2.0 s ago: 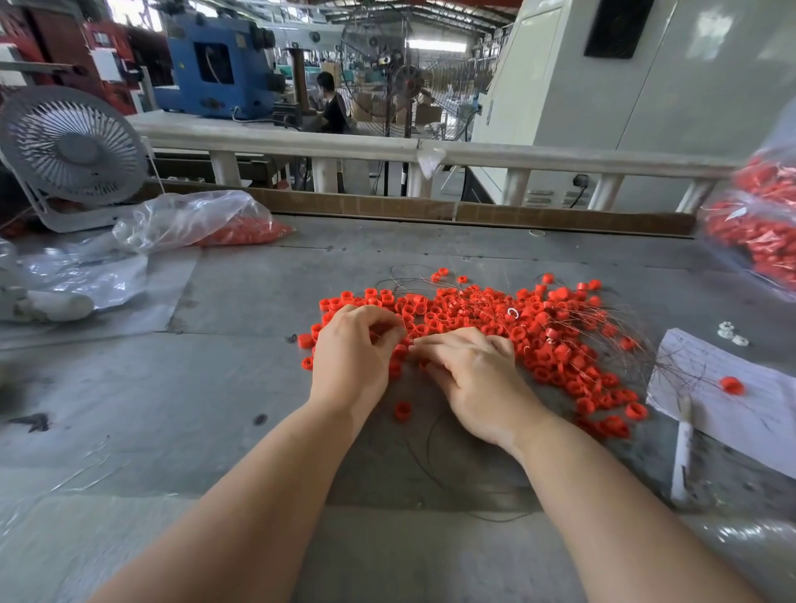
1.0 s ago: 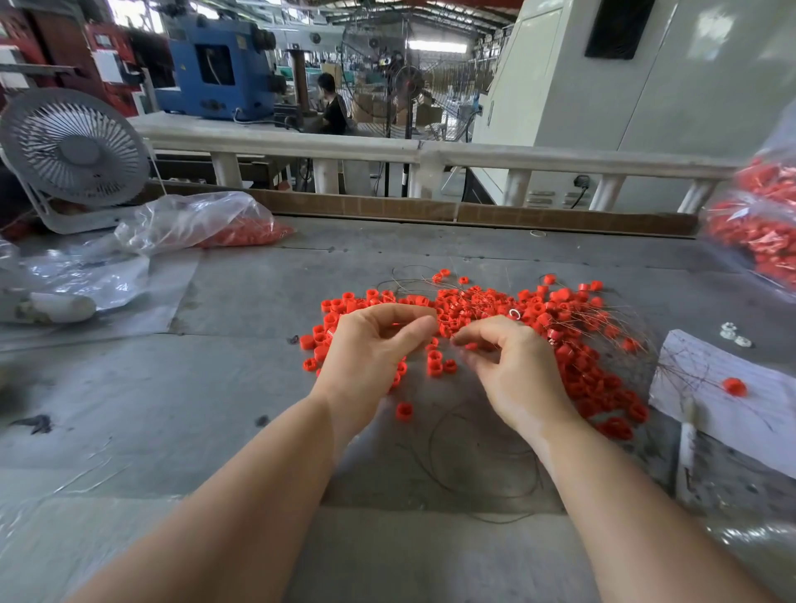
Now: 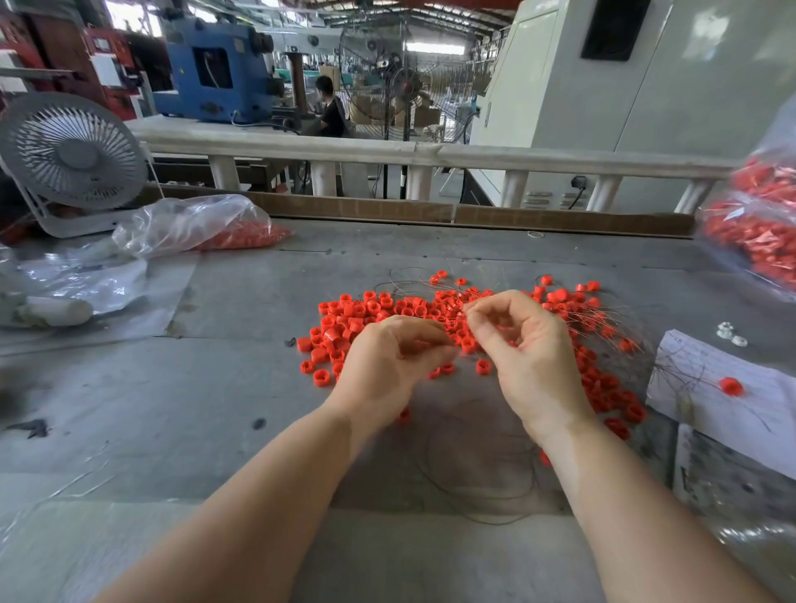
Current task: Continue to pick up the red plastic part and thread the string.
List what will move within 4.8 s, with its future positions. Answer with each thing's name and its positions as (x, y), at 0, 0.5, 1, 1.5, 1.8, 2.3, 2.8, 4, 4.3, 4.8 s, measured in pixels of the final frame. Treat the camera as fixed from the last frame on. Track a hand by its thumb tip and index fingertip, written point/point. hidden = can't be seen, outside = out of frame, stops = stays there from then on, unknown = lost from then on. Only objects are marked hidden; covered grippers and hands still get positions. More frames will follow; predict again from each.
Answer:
left hand: (448, 350)/(453, 341) (423, 334)/(437, 311) (429, 330)/(437, 310) (426, 330)/(441, 303) stops
right hand: (464, 316)/(466, 320) (468, 318)/(452, 315) (465, 323)/(451, 316) (468, 320)/(456, 318) (468, 319)/(456, 317) (469, 320)/(459, 317) (464, 322)/(452, 318) (464, 325)/(454, 324) (463, 325)/(453, 324) (457, 329)/(446, 326)

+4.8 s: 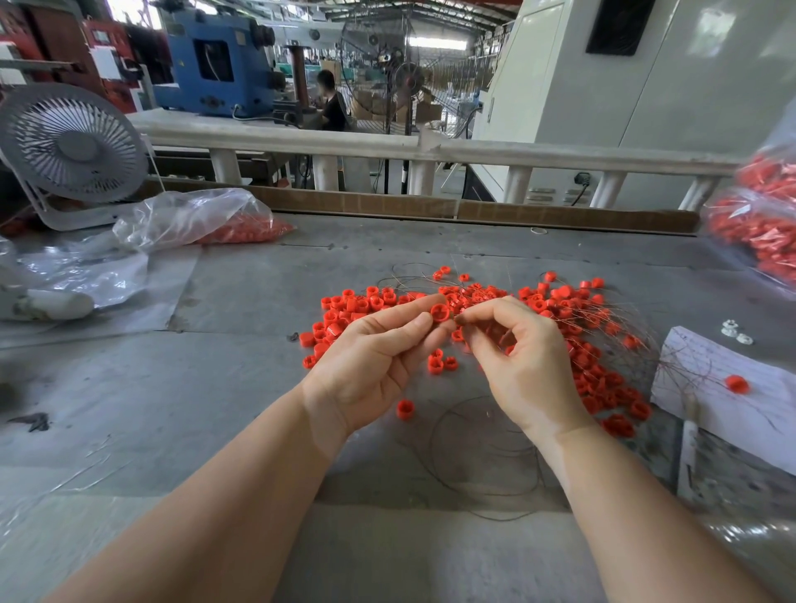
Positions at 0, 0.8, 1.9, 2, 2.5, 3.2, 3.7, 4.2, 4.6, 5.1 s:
red plastic cap: (440, 311) (439, 311) (369, 275) (365, 278) hidden hidden hidden hidden hidden hidden
thin brown string: (433, 435) (433, 434) (440, 421) (440, 421) (440, 421) (432, 434) stops
left hand: (429, 323)/(447, 301) (430, 323)/(450, 299) (367, 281)/(373, 267) (361, 282)/(367, 266) (447, 334)/(453, 323) (434, 321)/(441, 325) (438, 322)/(448, 323) (438, 318)/(444, 323) (439, 318)/(446, 323) (444, 322)/(449, 328)
right hand: (461, 325)/(451, 322) (449, 327)/(441, 330) (502, 324)/(494, 331) (511, 318)/(503, 320) (473, 315)/(476, 312) (451, 335)/(447, 335) (447, 337)/(446, 332) (457, 326)/(455, 324) (447, 335)/(444, 337) (456, 330)/(454, 334)

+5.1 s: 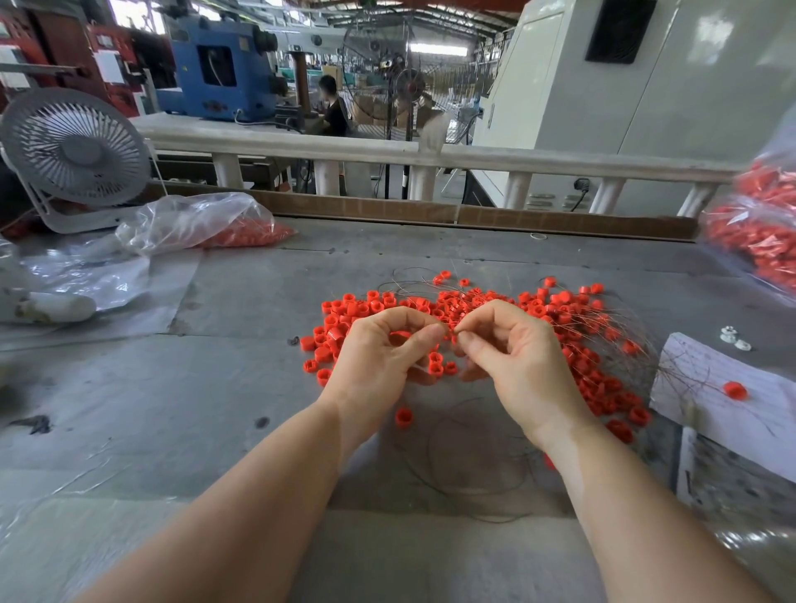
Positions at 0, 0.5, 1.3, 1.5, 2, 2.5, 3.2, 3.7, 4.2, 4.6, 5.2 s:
left hand: (445, 327)/(450, 332) (443, 328)/(445, 334) (434, 324)/(443, 320) (436, 327)/(444, 325) (429, 325)/(437, 324) (434, 334)/(446, 311) (439, 339)/(449, 312) (435, 337)/(445, 312) (434, 331)/(441, 311) (430, 334)/(445, 316) (435, 339)/(451, 321)
right hand: (456, 335)/(455, 339) (446, 340)/(451, 349) (454, 337)/(455, 342) (456, 335)/(456, 342) (464, 334)/(465, 342) (460, 329)/(460, 334) (460, 325)/(461, 326) (469, 320)/(470, 327) (468, 322)/(470, 326) (462, 326)/(463, 330) (456, 333)/(458, 342)

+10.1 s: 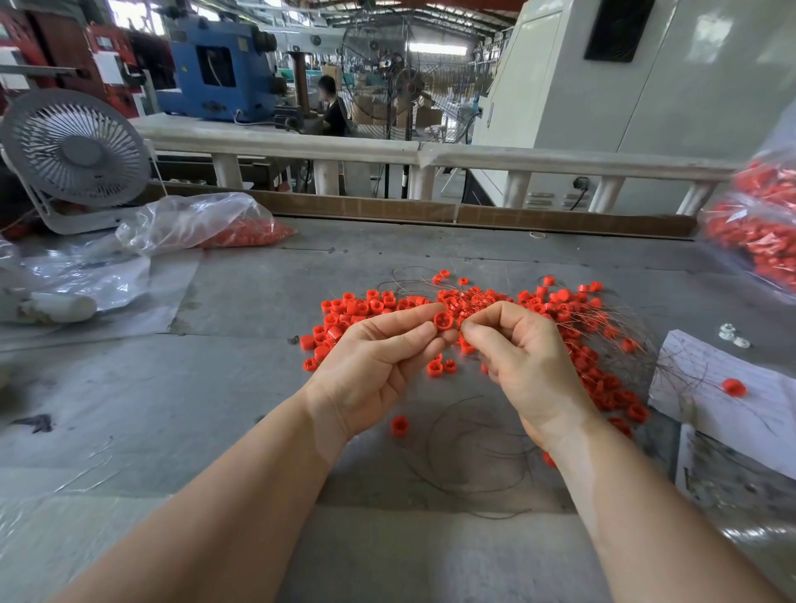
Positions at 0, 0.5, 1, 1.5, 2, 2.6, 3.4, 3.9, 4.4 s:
red plastic cap: (443, 321) (440, 318) (443, 320) (441, 321) (422, 311) (431, 315) stops
small red plastic insert: (449, 367) (449, 367) (449, 367) (449, 367) (449, 367) (458, 337) (469, 317) (463, 315) (461, 316)
left hand: (433, 334)/(449, 312) (429, 331)/(450, 310) (432, 333)/(451, 312) (433, 332)/(449, 314) (419, 322)/(431, 304) (425, 326)/(437, 308) stops
right hand: (458, 323)/(460, 336) (454, 327)/(452, 336) (449, 337)/(452, 344) (445, 345)/(439, 346) (456, 357)/(442, 345) (455, 342)/(453, 327) (465, 326)/(468, 315) (462, 322)/(462, 310) (460, 321)/(457, 308)

